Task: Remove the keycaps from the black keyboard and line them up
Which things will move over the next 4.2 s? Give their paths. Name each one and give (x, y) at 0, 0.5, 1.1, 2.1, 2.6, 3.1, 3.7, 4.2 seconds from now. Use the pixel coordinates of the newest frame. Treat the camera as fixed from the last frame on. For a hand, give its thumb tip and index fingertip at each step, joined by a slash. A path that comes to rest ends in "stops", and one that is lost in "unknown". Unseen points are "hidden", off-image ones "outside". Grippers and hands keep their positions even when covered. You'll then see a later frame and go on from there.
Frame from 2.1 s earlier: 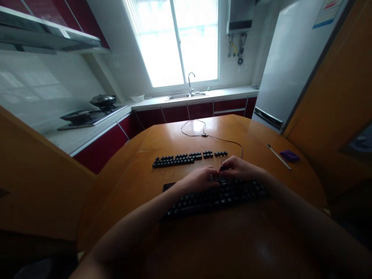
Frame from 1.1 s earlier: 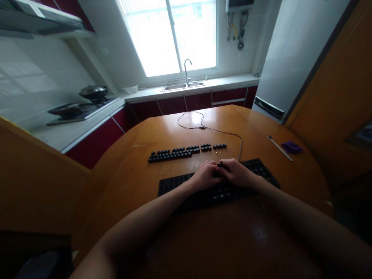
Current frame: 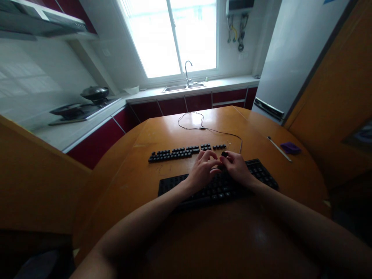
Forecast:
wire keycap puller with black handle: (225, 154) (227, 154) (227, 153) (227, 152) (230, 151) (233, 153) (236, 149) (230, 150)
black keycap: (219, 164) (195, 154) (194, 154) (194, 153) stops
left hand: (221, 171)/(223, 167) (197, 156)/(195, 153) (195, 157)/(194, 152) (194, 155)/(195, 153) (194, 154)/(195, 149) (229, 186)/(228, 177) (232, 184)/(230, 177) (231, 180)/(230, 176)
right hand: (219, 157)/(222, 162) (221, 155)/(223, 163) (221, 155)/(222, 163) (221, 154)/(223, 162) (224, 154)/(228, 160) (230, 159)/(233, 163) (231, 155)/(233, 158) (225, 152)/(228, 157)

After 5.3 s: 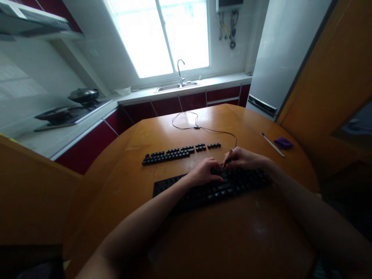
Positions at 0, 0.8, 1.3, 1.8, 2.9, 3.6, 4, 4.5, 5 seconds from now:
wire keycap puller with black handle: (226, 161) (227, 163) (223, 166) (218, 158) (231, 141) (231, 142) (231, 142) (232, 141) (233, 140)
left hand: (224, 182)/(221, 172) (225, 175)/(225, 175) (223, 175)/(225, 175) (226, 180)/(224, 177) (195, 153)/(196, 151) (195, 155)/(195, 153) (194, 154)/(194, 151) (193, 154)/(193, 150) (196, 154)/(196, 150)
right hand: (227, 168)/(225, 169) (227, 169)/(224, 172) (225, 172)/(223, 175) (216, 163)/(222, 167) (226, 142)/(226, 149) (226, 142)/(226, 148) (226, 142)/(226, 149) (226, 142)/(226, 148) (229, 145)/(231, 148)

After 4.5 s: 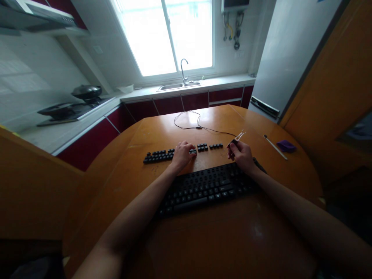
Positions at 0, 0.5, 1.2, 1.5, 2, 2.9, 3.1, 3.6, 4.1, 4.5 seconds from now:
wire keycap puller with black handle: (235, 142) (236, 141) (232, 163) (229, 164) (230, 161) (231, 144) stops
black keycap: hidden hidden hidden hidden hidden (226, 155) (227, 156) (203, 151) (200, 154) (199, 153)
left hand: (195, 154)/(195, 150) (198, 154)/(198, 150) (227, 180)/(228, 175) (232, 179)/(228, 175) (232, 178)/(230, 175) (225, 159)/(227, 155) (225, 160)/(229, 157) (205, 153)/(203, 150) (201, 155)/(200, 151) (201, 154)/(197, 150)
right hand: (229, 143)/(228, 149) (232, 146)/(233, 150) (233, 172)/(235, 175) (231, 172)/(231, 173) (231, 168)/(233, 171) (225, 147)/(227, 151) (226, 147)/(228, 152) stops

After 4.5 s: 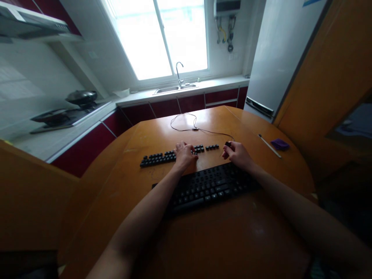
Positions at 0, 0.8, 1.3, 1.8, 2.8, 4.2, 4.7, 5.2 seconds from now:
wire keycap puller with black handle: (228, 144) (227, 144) (226, 145) (227, 145) (232, 161) (223, 147) (225, 145) (226, 144)
left hand: (198, 156)/(194, 152) (198, 155)/(194, 153) (197, 155)/(194, 153) (197, 155)/(193, 152) (223, 172)/(224, 170) (221, 161)/(221, 159) (221, 159)/(223, 156) (220, 157)/(220, 153)
right hand: (223, 147)/(225, 152) (222, 147)/(223, 154) (222, 147)/(223, 153) (222, 147)/(224, 153) (234, 170)/(233, 170) (221, 153)/(222, 156) (221, 149)/(222, 152) (221, 148)/(222, 151)

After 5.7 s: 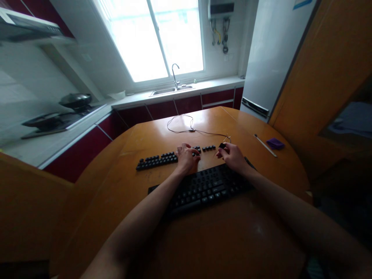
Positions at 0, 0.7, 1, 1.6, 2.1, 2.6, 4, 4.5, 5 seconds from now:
wire keycap puller with black handle: (222, 146) (226, 142) (229, 141) (233, 161) (230, 159) (223, 157) (223, 146) (226, 144) (226, 144)
black keycap: hidden hidden hidden hidden hidden hidden (213, 153) (201, 157) (201, 156)
left hand: (200, 157)/(199, 154) (198, 156)/(195, 150) (197, 156)/(195, 150) (219, 169)/(220, 168) (220, 170)/(221, 169) (222, 175)/(223, 167) (212, 155)/(212, 152) (203, 160)/(203, 159) (203, 157)/(204, 157)
right hand: (218, 149)/(219, 153) (221, 146)/(222, 149) (224, 145)/(227, 149) (236, 169)/(237, 170) (233, 167)/(233, 169) (225, 163)/(226, 166) (218, 149)/(219, 151) (222, 147)/(222, 150) (222, 147)/(222, 149)

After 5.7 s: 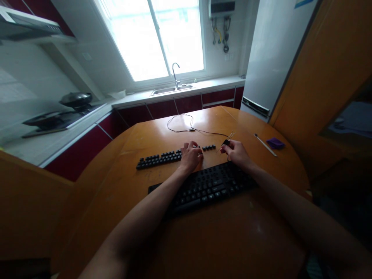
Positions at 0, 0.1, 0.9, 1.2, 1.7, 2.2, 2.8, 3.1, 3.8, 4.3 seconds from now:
wire keycap puller with black handle: (227, 143) (227, 143) (227, 142) (230, 140) (239, 156) (239, 157) (232, 152) (231, 144) (230, 142) (232, 141)
black keycap: hidden hidden hidden hidden hidden hidden hidden (230, 156) (226, 153) (208, 154)
left hand: (202, 155)/(202, 154) (202, 155)/(202, 153) (200, 154)/(198, 147) (200, 154)/(197, 146) (214, 160)/(215, 155) (242, 176)/(236, 170) (240, 169)/(237, 167) (236, 161)/(233, 158) (227, 153)/(226, 150) (210, 154)/(207, 150)
right hand: (222, 145)/(222, 148) (222, 145)/(222, 148) (222, 145)/(222, 148) (225, 142)/(226, 145) (238, 163)/(241, 166) (241, 166)/(239, 167) (234, 159)/(237, 162) (231, 150)/(233, 153) (227, 146)/(228, 151) (230, 145)/(229, 148)

